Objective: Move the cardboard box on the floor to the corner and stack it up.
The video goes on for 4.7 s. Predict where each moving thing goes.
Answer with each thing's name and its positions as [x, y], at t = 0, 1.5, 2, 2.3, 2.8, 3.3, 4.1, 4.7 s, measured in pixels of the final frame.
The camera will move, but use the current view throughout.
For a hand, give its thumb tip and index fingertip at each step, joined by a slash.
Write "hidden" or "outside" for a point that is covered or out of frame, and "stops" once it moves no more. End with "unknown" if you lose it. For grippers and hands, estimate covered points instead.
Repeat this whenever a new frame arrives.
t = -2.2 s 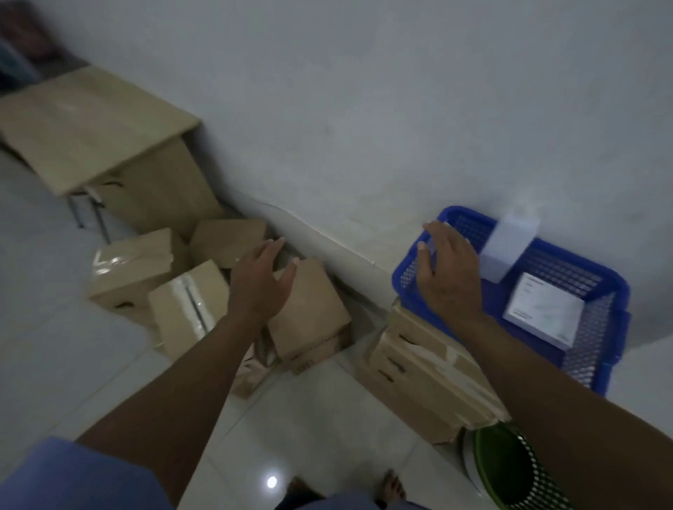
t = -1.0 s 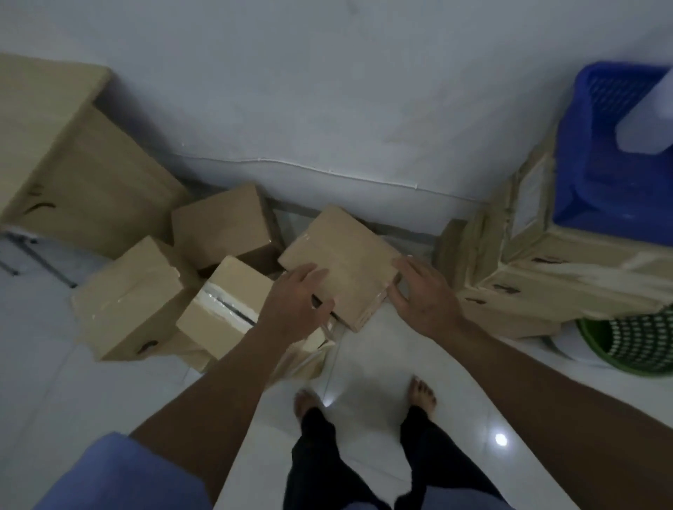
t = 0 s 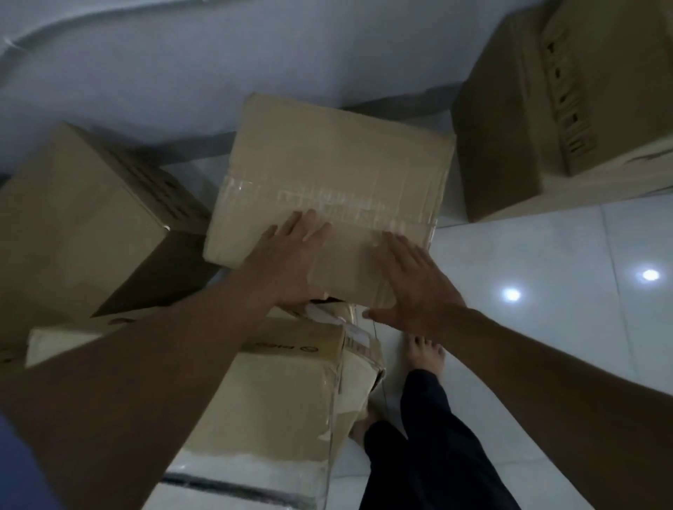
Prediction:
large brown cardboard box: [331, 200] [350, 148] [370, 224] stops
cardboard box with white-edged seam: [242, 431] [242, 431] [242, 431] [242, 431] [256, 386] [281, 364] [359, 193] [354, 141]
left hand: [329, 292]/[327, 217] [350, 243]/[330, 168] [207, 237]/[197, 213] [62, 358]/[46, 286] [119, 475]/[25, 412] [109, 456]/[42, 403] [278, 169]/[195, 152] [306, 74]/[237, 41]
right hand: [361, 314]/[375, 241] [400, 232]/[402, 168] [312, 227]/[315, 186] [232, 330]/[262, 266] outside/[361, 403] [252, 463]/[352, 392] [413, 119]/[496, 53] [412, 35]/outside

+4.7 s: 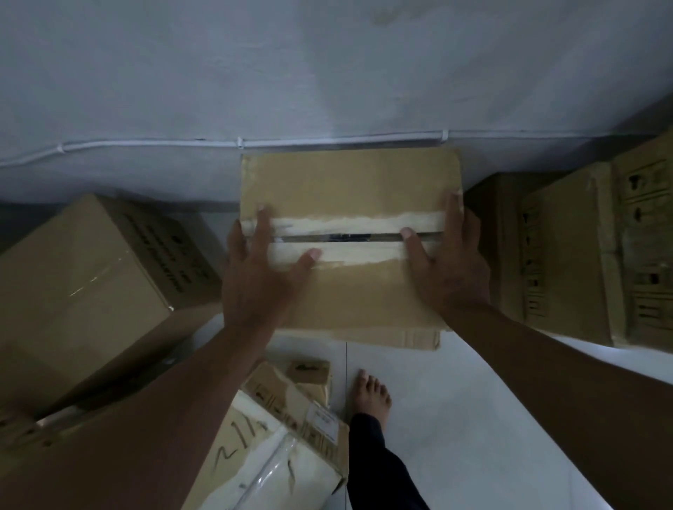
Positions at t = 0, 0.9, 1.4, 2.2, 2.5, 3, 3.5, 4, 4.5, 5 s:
cardboard box with white-edged seam: [352, 238] [363, 204] [380, 178] stops
torn cardboard box marked 211: [273, 452] [273, 452] [273, 452] [286, 390] [286, 387] [299, 409] [318, 361] [344, 257] [352, 206] [353, 179]
left hand: [317, 250]/[264, 204] [272, 357]/[227, 288] outside/[173, 465] outside outside outside outside [191, 396]/[93, 332] [269, 221]/[194, 182] [278, 194]/[231, 162]
right hand: [408, 229]/[452, 188] [377, 331]/[418, 282] outside/[341, 474] [248, 477]/[285, 407] [246, 461]/[281, 406] outside/[324, 464] outside [480, 420]/[556, 350] [482, 231]/[542, 183] [491, 174]/[536, 144]

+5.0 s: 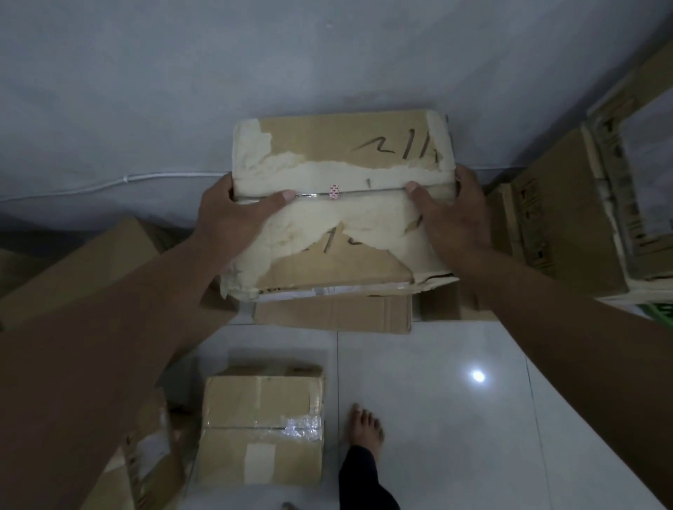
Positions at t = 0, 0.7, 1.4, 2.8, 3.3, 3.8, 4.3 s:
torn cardboard box marked 211: [339, 200] [339, 190] [328, 224] hidden hidden [320, 259] [320, 259]
cardboard box with pale patch: [262, 427] [262, 427] [262, 427] [262, 427] [265, 429] [255, 474] outside
left hand: [294, 189]/[263, 176] [286, 172]/[244, 171] [272, 260]/[222, 223] [229, 431]/[202, 417] [233, 421]/[207, 415] [204, 476]/[174, 467] outside
right hand: [410, 176]/[442, 165] [414, 168]/[445, 154] [394, 245]/[430, 210] [288, 420]/[326, 391] [287, 418]/[318, 398] [287, 458]/[329, 421] outside/[353, 428]

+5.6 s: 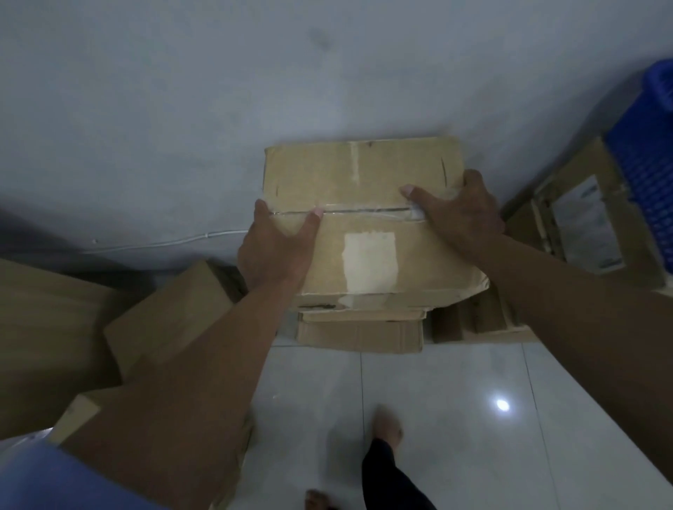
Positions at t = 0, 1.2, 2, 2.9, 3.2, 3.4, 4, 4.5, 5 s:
large brown cardboard box: [360, 335] [360, 335] [357, 333] [361, 326] [365, 330] [321, 297] stops
cardboard box with white-edged seam: [363, 315] [363, 315] [363, 315] [368, 286] [373, 285] stops
torn cardboard box marked 211: [368, 302] [368, 302] [368, 302] [367, 271] [369, 258] [369, 258] [369, 258] [369, 258] hidden
cardboard box with pale patch: [366, 216] [370, 203] [370, 203] [370, 203] [370, 203] [370, 203] [370, 203] hidden hidden
left hand: [319, 207]/[276, 212] [294, 395]/[270, 374] [342, 359]/[301, 330] [344, 344]/[303, 327] [344, 361]/[309, 336] [327, 374]/[306, 354] [133, 457]/[119, 442] outside [58, 445]/[47, 440]
right hand: [408, 183]/[453, 178] [417, 377]/[437, 358] [381, 360]/[417, 332] [395, 344]/[427, 311] [393, 351]/[422, 330] [368, 360]/[387, 338] [193, 434]/[201, 405] [90, 475]/[104, 442] [102, 406]/[114, 383]

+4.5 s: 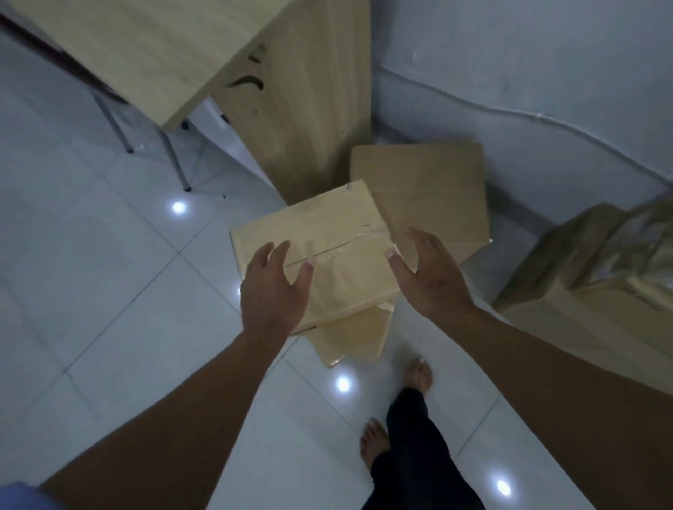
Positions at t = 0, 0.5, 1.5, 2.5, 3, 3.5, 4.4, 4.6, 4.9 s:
large brown box with clear tape: [423, 198] [423, 198] [414, 195] [445, 197] [474, 197] [476, 191] [469, 181] stops
left hand: [309, 261]/[285, 244] [352, 207]/[331, 197] [402, 182]/[374, 171] [410, 194]/[392, 160] [426, 239]/[450, 183] [417, 226]/[450, 180] [402, 158]/[391, 145] [363, 182]/[351, 169] [315, 242]/[274, 219]
right hand: [392, 253]/[404, 234] [393, 203]/[403, 192] [429, 208]/[451, 186] [449, 221]/[488, 200] [446, 250]/[485, 212] [445, 242]/[489, 207] [418, 186]/[428, 180] [393, 194]/[406, 189] [361, 229]/[389, 209]

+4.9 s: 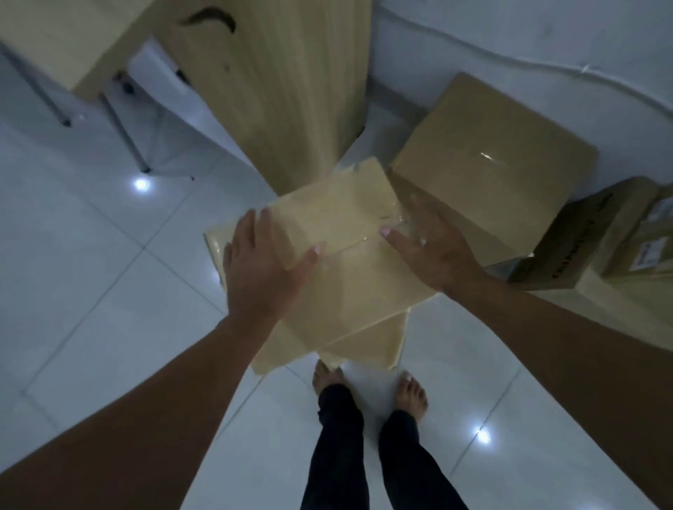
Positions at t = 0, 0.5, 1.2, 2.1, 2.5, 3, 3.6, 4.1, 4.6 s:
plain tan box with clear tape: [321, 263] [327, 251] [412, 233] [482, 172] [490, 160] [500, 147] [526, 142] stops
cardboard box with handwritten number: [370, 343] [370, 343] [370, 343] [370, 343] [370, 343] [370, 343] [370, 343] [370, 343] [340, 294]
left hand: [321, 247]/[264, 217] [285, 269]/[234, 268] [396, 199]/[336, 184] [519, 91]/[473, 80] [529, 79]/[485, 69] [521, 100]/[473, 50] [375, 245]/[346, 197] [310, 276]/[269, 243] [309, 278]/[290, 267]
right hand: [382, 227]/[410, 197] [355, 232]/[384, 192] [505, 217]/[532, 217] [598, 128]/[613, 154] [604, 114]/[614, 145] [591, 137]/[646, 146] [451, 247]/[501, 234] [386, 298]/[439, 280] [377, 290]/[407, 281]

